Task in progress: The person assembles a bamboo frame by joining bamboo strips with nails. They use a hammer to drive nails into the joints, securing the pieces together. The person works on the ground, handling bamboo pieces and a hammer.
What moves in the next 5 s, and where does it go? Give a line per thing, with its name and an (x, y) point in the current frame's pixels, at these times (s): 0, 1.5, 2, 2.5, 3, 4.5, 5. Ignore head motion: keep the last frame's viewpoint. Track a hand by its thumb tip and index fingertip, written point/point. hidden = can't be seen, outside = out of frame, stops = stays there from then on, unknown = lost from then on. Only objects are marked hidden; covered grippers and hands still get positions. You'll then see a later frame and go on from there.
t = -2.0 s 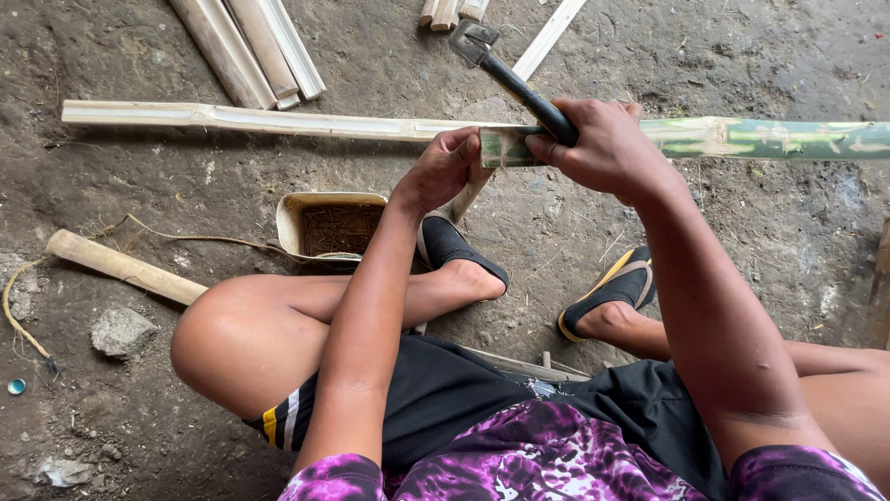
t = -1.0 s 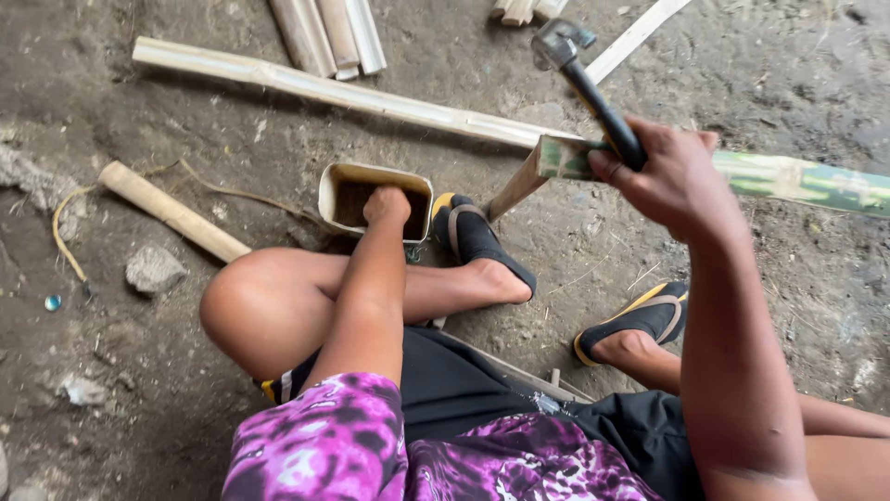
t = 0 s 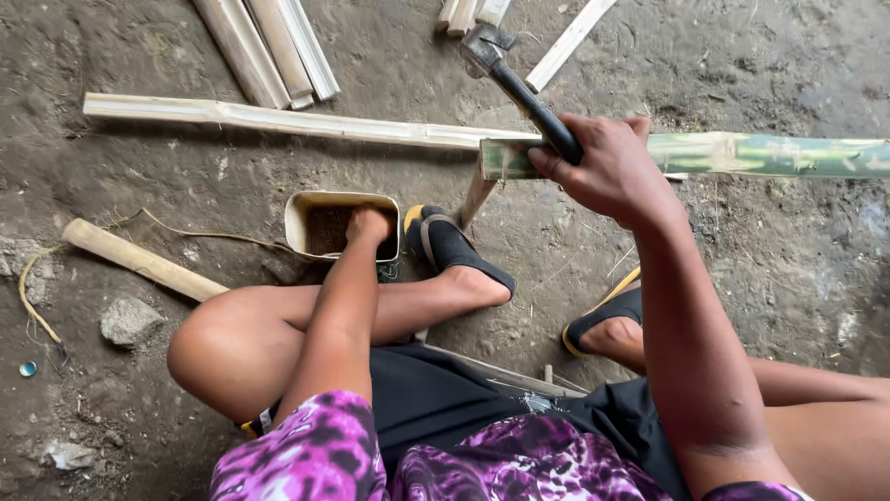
claw hammer with black and yellow handle: (520, 92) (524, 79) (584, 110) (606, 111) (719, 117) (864, 139) (850, 131)
left hand: (376, 207)/(371, 202) (499, 138)/(497, 117) (500, 146)/(497, 129) (498, 146)/(497, 127) (496, 142)/(494, 129) (532, 145)/(514, 128) (532, 144)/(519, 120)
right hand: (531, 150)/(554, 146) (529, 143)/(550, 139) (570, 180)/(604, 186) (658, 232)/(666, 232) (683, 226)/(667, 227) (773, 239)/(722, 252) (734, 225)/(698, 250)

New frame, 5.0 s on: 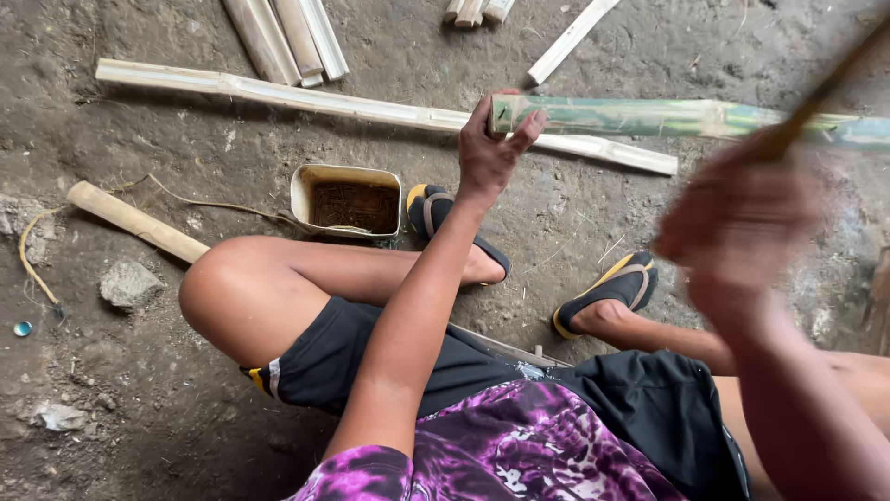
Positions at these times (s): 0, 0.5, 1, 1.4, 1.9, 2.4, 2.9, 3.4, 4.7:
claw hammer with black and yellow handle: (827, 86) (568, 139) (578, 113) (559, 128) (655, 100) (564, 115) (547, 119) (562, 120) (626, 84)
left hand: (537, 123)/(523, 104) (541, 125)/(525, 105) (538, 123)/(524, 98) (529, 122)/(514, 108) (532, 129)/(516, 99) (466, 122)/(463, 85) (369, 195)/(366, 198) (390, 123)/(392, 127) (520, 103)/(524, 87)
right hand: (728, 175)/(693, 206) (618, 193)/(633, 219) (616, 188)/(628, 211) (603, 199)/(610, 215) (638, 192)/(631, 202) (581, 179)/(592, 200) (554, 182)/(564, 201) (567, 177)/(571, 205) (656, 157)/(658, 183)

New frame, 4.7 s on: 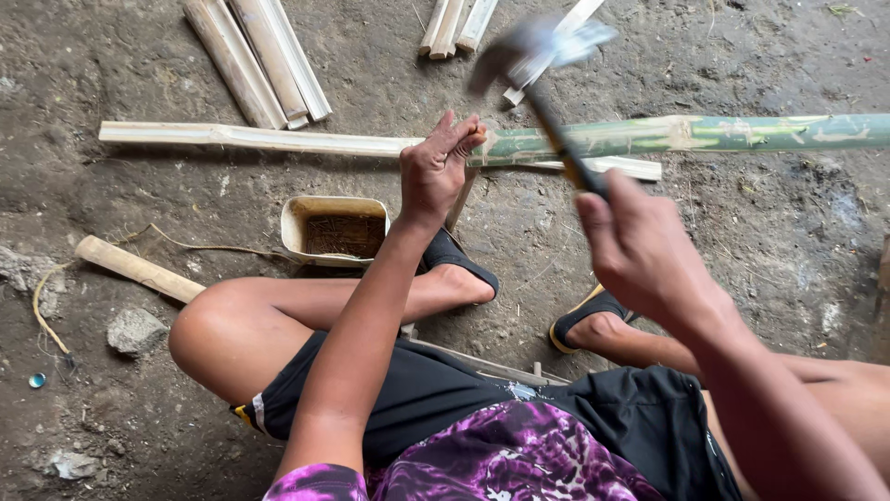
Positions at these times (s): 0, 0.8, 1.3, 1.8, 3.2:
claw hammer with black and yellow handle: (551, 122) (754, 53) (595, 123) (536, 148) (641, 122)
left hand: (476, 138)/(478, 122) (504, 173)/(482, 131) (501, 177)/(482, 139) (497, 169)/(485, 134) (504, 168)/(482, 120)
right hand: (584, 187)/(595, 209) (641, 182)/(627, 188) (621, 189)/(608, 217) (583, 216)/(594, 232) (632, 189)/(632, 203)

